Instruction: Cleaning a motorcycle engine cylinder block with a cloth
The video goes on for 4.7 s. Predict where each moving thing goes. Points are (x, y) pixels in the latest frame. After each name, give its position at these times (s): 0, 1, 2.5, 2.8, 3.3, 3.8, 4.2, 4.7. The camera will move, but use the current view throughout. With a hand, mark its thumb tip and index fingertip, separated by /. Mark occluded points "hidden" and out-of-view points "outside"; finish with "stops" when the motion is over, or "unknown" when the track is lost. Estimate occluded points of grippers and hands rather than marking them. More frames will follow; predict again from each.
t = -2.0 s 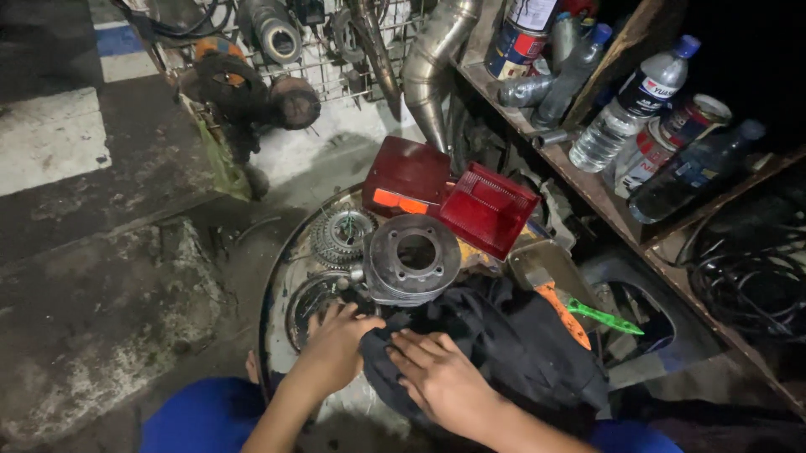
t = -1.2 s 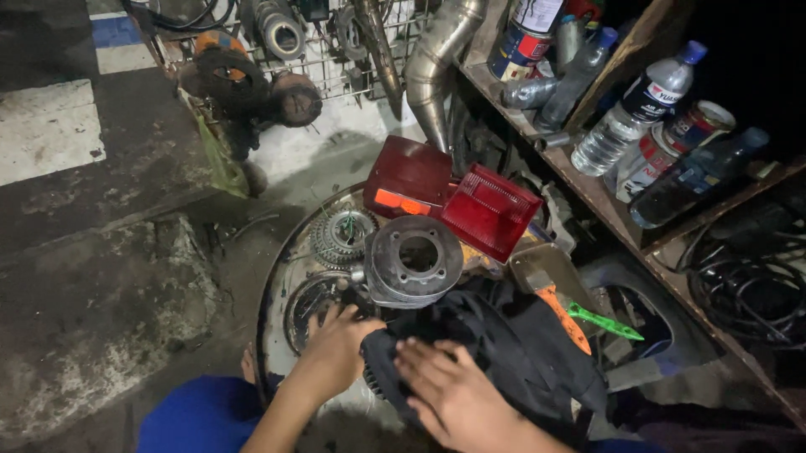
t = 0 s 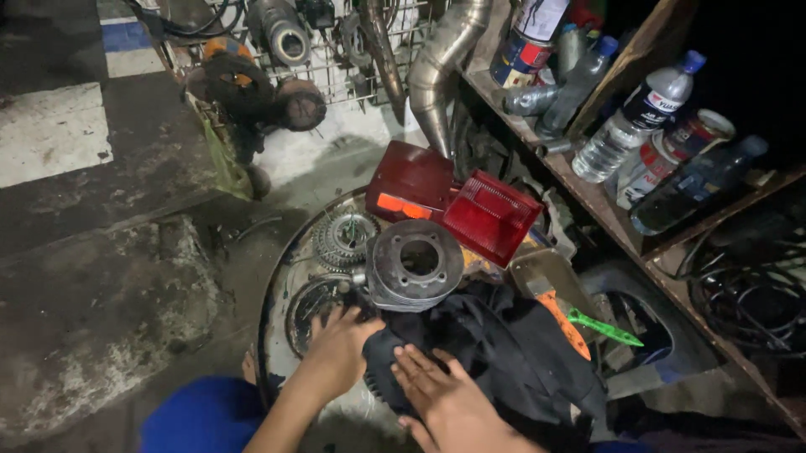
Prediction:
right hand: (403, 422)/(394, 370) (399, 443)/(391, 381) (426, 409)/(409, 364) (413, 415)/(397, 371) (409, 417)/(400, 369) (402, 433)/(387, 378) (416, 421)/(404, 362) (420, 413)/(408, 359)

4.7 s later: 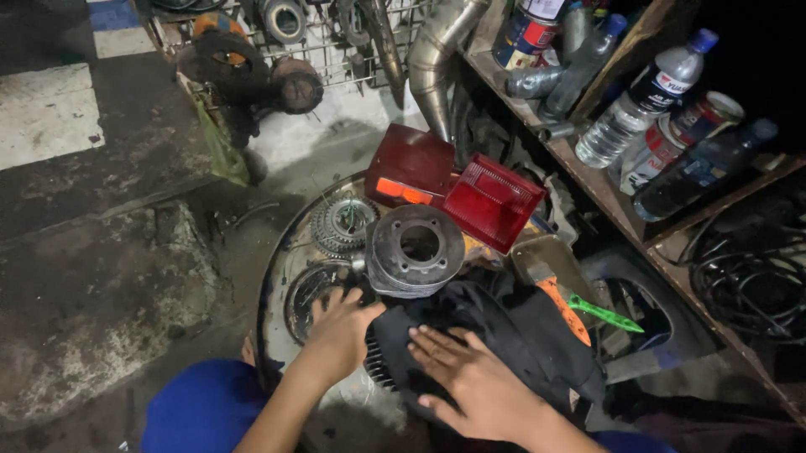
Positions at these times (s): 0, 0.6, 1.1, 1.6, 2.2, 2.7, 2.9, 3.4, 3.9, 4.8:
right hand: (419, 400)/(407, 347) (420, 392)/(409, 357) (407, 406)/(394, 360) (395, 411)/(386, 354) (400, 422)/(388, 362) (403, 420)/(390, 368) (400, 413)/(387, 366) (405, 412)/(391, 357) (405, 411)/(392, 352) (419, 415)/(410, 356)

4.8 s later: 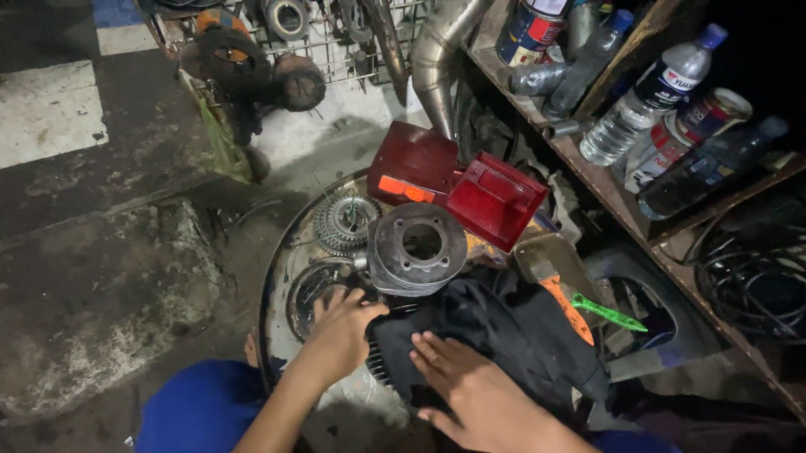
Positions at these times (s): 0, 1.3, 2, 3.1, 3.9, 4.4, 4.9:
right hand: (420, 414)/(412, 355) (417, 412)/(410, 353) (409, 406)/(398, 346) (426, 416)/(421, 359) (412, 418)/(410, 353) (424, 400)/(426, 350) (422, 391)/(427, 355)

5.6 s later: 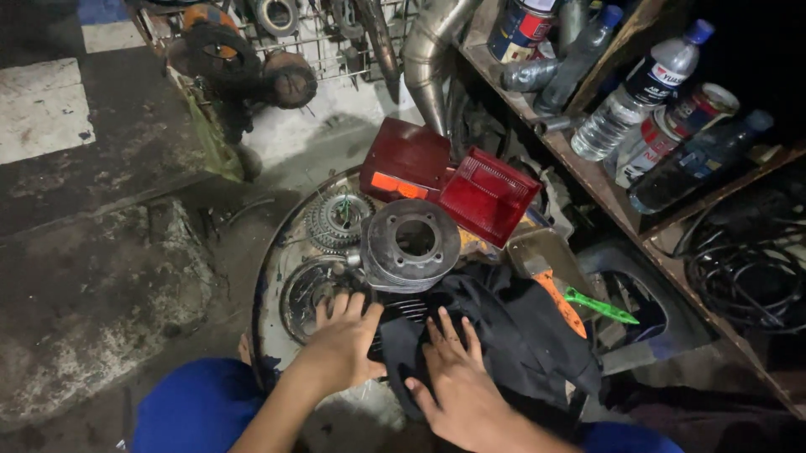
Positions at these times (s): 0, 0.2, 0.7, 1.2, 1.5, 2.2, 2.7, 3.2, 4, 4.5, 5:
left hand: (387, 372)/(379, 307) (382, 377)/(379, 309) (387, 374)/(380, 309) (385, 386)/(379, 313) (385, 386)/(378, 320) (385, 383)/(379, 314) (384, 383)/(378, 315) (385, 383)/(379, 313) (385, 388)/(378, 310) (381, 386)/(377, 312) (376, 389)/(380, 309)
right hand: (410, 383)/(425, 357) (408, 383)/(423, 358) (409, 382)/(424, 359) (408, 386)/(424, 355) (409, 388)/(424, 355) (411, 377)/(423, 361) (409, 371)/(422, 354) (408, 374)/(423, 359) (407, 371)/(424, 364) (401, 369)/(421, 368) (403, 377)/(421, 369)

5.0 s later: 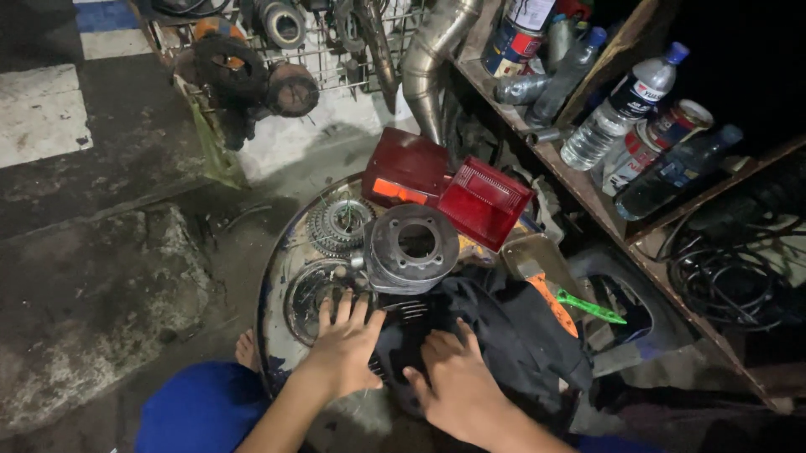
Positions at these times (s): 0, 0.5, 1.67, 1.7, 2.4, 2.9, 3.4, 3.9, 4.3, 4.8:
left hand: (378, 388)/(382, 311) (383, 387)/(380, 312) (388, 391)/(381, 311) (388, 391)/(381, 311) (386, 393)/(380, 314) (387, 392)/(382, 313) (389, 390)/(381, 318) (377, 397)/(380, 317) (382, 404)/(381, 314) (386, 400)/(380, 314)
right hand: (406, 374)/(423, 367) (406, 374)/(424, 363) (411, 368)/(425, 362) (412, 366)/(426, 363) (416, 379)/(424, 358) (423, 377)/(421, 350) (413, 403)/(408, 348) (412, 402)/(403, 345) (416, 394)/(413, 338) (402, 425)/(405, 358)

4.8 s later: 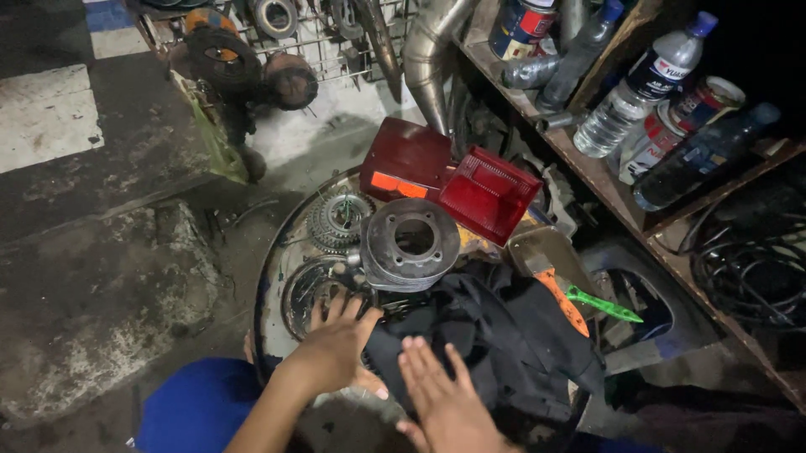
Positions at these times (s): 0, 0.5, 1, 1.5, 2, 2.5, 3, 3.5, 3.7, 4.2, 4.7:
right hand: (399, 426)/(401, 358) (386, 436)/(393, 367) (396, 430)/(398, 359) (407, 403)/(416, 338) (399, 405)/(414, 339) (385, 417)/(394, 350) (389, 415)/(392, 351) (402, 405)/(408, 342) (390, 417)/(396, 349) (392, 424)/(393, 357) (405, 408)/(406, 341)

